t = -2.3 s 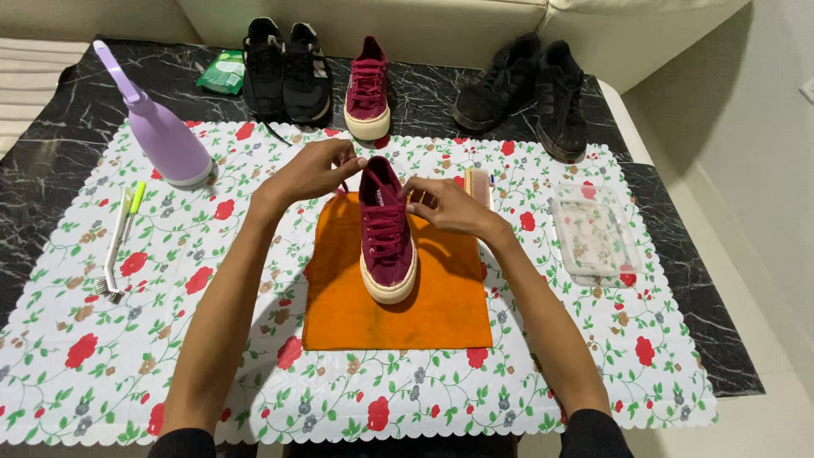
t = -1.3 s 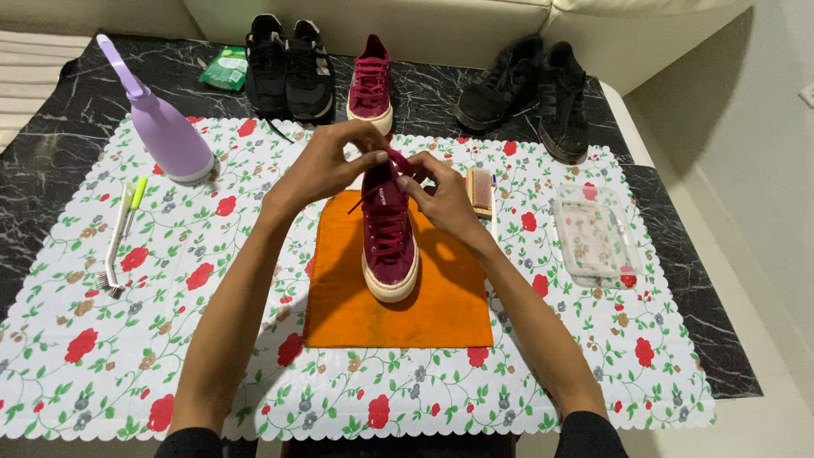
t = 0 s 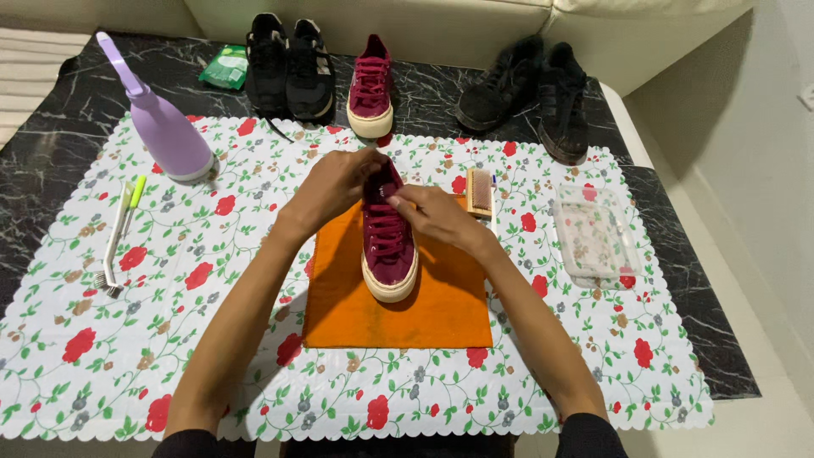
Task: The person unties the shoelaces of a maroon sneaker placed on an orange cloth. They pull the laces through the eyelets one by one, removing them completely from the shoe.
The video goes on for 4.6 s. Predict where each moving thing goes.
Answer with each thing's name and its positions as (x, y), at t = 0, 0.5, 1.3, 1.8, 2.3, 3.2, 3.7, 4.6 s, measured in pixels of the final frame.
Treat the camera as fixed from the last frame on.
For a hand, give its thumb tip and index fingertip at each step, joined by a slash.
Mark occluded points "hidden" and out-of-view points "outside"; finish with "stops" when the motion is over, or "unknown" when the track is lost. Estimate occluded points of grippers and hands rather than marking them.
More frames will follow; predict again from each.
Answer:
left hand: (371, 169)/(387, 153) (385, 181)/(397, 175) (382, 209)/(392, 202) (382, 205)/(385, 210) (383, 208)/(387, 210) (386, 208)/(386, 212) (382, 206)/(379, 206) (380, 201)/(370, 209)
right hand: (393, 197)/(385, 199) (385, 204)/(384, 207) (397, 196)/(396, 194) (400, 186)/(408, 204) (392, 191)/(406, 212) (399, 185)/(394, 194) (395, 211)/(396, 213) (390, 213)/(385, 202)

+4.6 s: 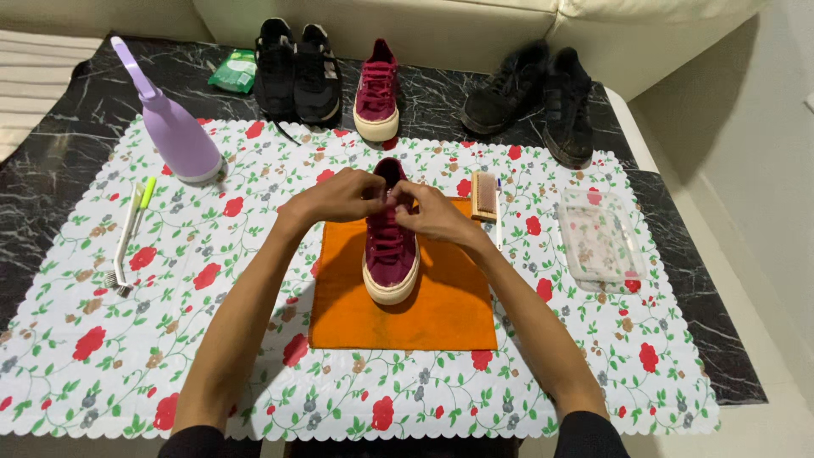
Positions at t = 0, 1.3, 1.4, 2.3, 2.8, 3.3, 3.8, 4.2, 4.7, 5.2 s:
maroon sneaker: (390, 235) (404, 187) (407, 157) (418, 60) (417, 65) (441, 83) stops
maroon sneaker: (376, 92) (376, 92) (376, 92) (376, 92) (376, 92) (383, 71) (382, 65) (406, 95) (423, 201) (429, 216)
maroon shoelace: (376, 84) (376, 84) (376, 84) (376, 84) (376, 84) (383, 61) (383, 55) (407, 91) (427, 195) (433, 214)
left hand: (387, 202)/(378, 210) (407, 170)/(389, 158) (411, 136)/(392, 122) (425, 42)/(409, 41) (415, 61)/(401, 45) (372, 58)/(363, 55) (379, 60)/(367, 61) (405, 111)/(384, 90) (430, 211)/(405, 174) (433, 243)/(411, 203)
right hand: (397, 214)/(392, 204) (402, 201)/(418, 176) (409, 171)/(423, 148) (423, 61)/(430, 59) (418, 72)/(435, 58) (391, 58)/(401, 58) (386, 64)/(397, 69) (408, 110)/(428, 87) (428, 220)/(447, 185) (432, 242)/(451, 206)

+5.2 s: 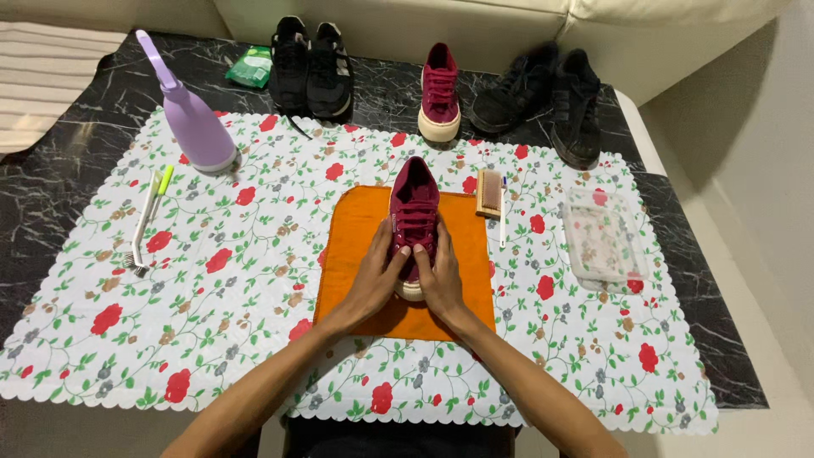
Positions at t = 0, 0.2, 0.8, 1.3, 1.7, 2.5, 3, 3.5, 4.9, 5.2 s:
maroon sneaker: (413, 226) (412, 229) (408, 245) (408, 244) (409, 248) (408, 247) (408, 249) (411, 260) (413, 253) (413, 250)
maroon shoelace: (413, 221) (413, 223) (409, 240) (409, 240) (409, 240) (408, 243) (411, 239) (418, 248) (424, 232) (423, 231)
left hand: (413, 247)/(395, 213) (412, 249)/(394, 215) (407, 261)/(392, 229) (402, 261)/(391, 235) (387, 255)/(388, 235) (385, 251)/(391, 238) (417, 225)/(417, 221) (415, 246)/(415, 232) (415, 233)/(416, 229) (416, 236)/(414, 230)
right hand: (413, 246)/(432, 216) (412, 246)/(432, 219) (408, 258)/(427, 231) (405, 261)/(425, 234) (431, 244)/(428, 234) (423, 252)/(421, 243) (436, 221)/(428, 213) (423, 212)/(409, 213) (438, 201)/(428, 195) (436, 214)/(425, 211)

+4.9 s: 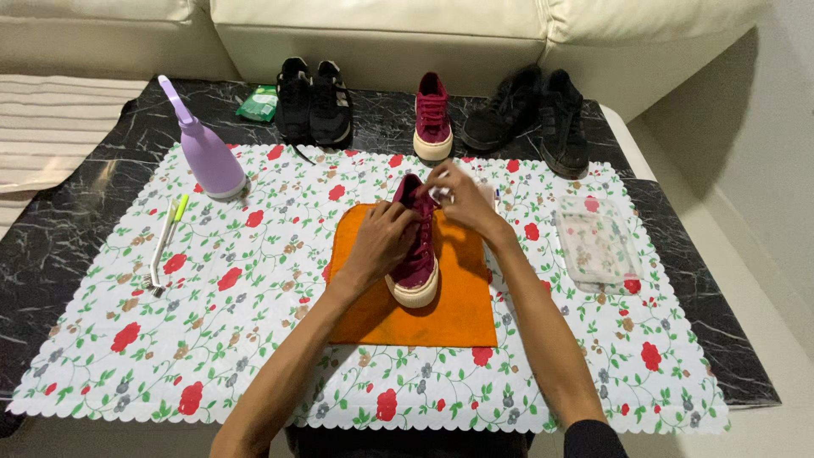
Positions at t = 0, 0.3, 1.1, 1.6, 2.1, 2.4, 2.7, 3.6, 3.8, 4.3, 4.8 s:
left hand: (415, 224)/(415, 220) (416, 227)/(414, 221) (421, 223)/(417, 219) (418, 202)/(413, 212) (424, 209)/(412, 216) (432, 205)/(416, 202) (428, 218)/(429, 212) (418, 220)/(413, 213) (425, 222)/(409, 220) (422, 213)/(411, 212) (417, 219)/(407, 222)
right hand: (438, 192)/(428, 186) (436, 205)/(424, 203) (440, 219)/(422, 209) (426, 223)/(428, 213) (432, 220)/(433, 211) (430, 219)/(429, 212) (433, 215)/(431, 211) (429, 221)/(425, 212) stops

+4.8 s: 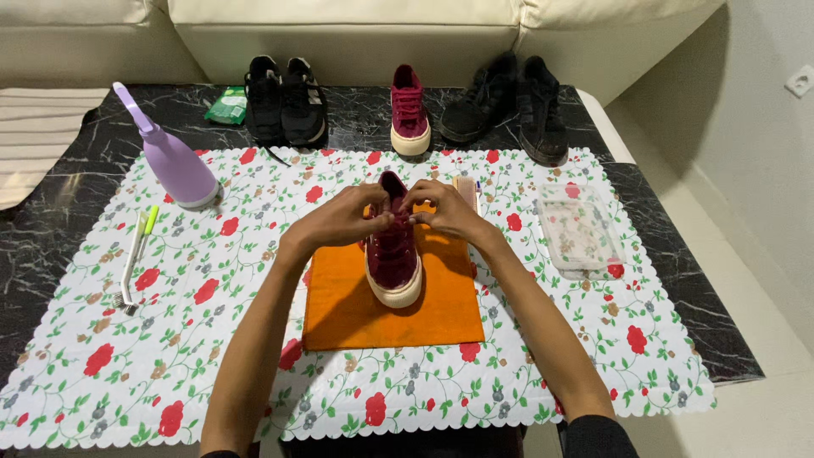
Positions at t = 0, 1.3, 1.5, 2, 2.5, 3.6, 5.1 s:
left hand: (391, 218)/(382, 222) (308, 198)/(297, 196) (327, 210)/(323, 193) (353, 220)/(350, 228) (372, 212)/(365, 210) (373, 217)/(364, 229) (364, 215)/(365, 230)
right hand: (406, 218)/(405, 210) (405, 219)/(404, 207) (402, 213)/(398, 203) (398, 221)/(397, 218) (385, 221)/(385, 215) (408, 194)/(408, 192) (389, 207)/(393, 202)

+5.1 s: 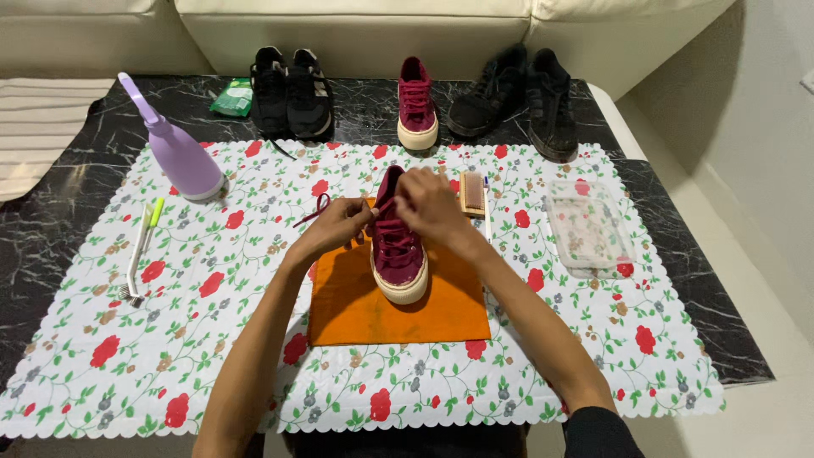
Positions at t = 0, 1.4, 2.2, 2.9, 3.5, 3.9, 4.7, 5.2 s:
maroon shoelace: (393, 224) (396, 221) (399, 217) (405, 210) (398, 213) (395, 207) (385, 201) (404, 227)
left hand: (373, 213)/(374, 228) (378, 212)/(373, 228) (377, 212)/(373, 226) (375, 212)/(372, 228) (379, 194)/(384, 209) (342, 177)/(346, 185) (337, 171)/(338, 191) (399, 231)/(395, 223)
right hand: (398, 205)/(402, 200) (400, 198)/(402, 194) (420, 180)/(422, 182) (471, 147)/(471, 151) (404, 182)/(402, 180) (415, 177)/(412, 184) (403, 192)/(403, 181) (413, 207)/(404, 201)

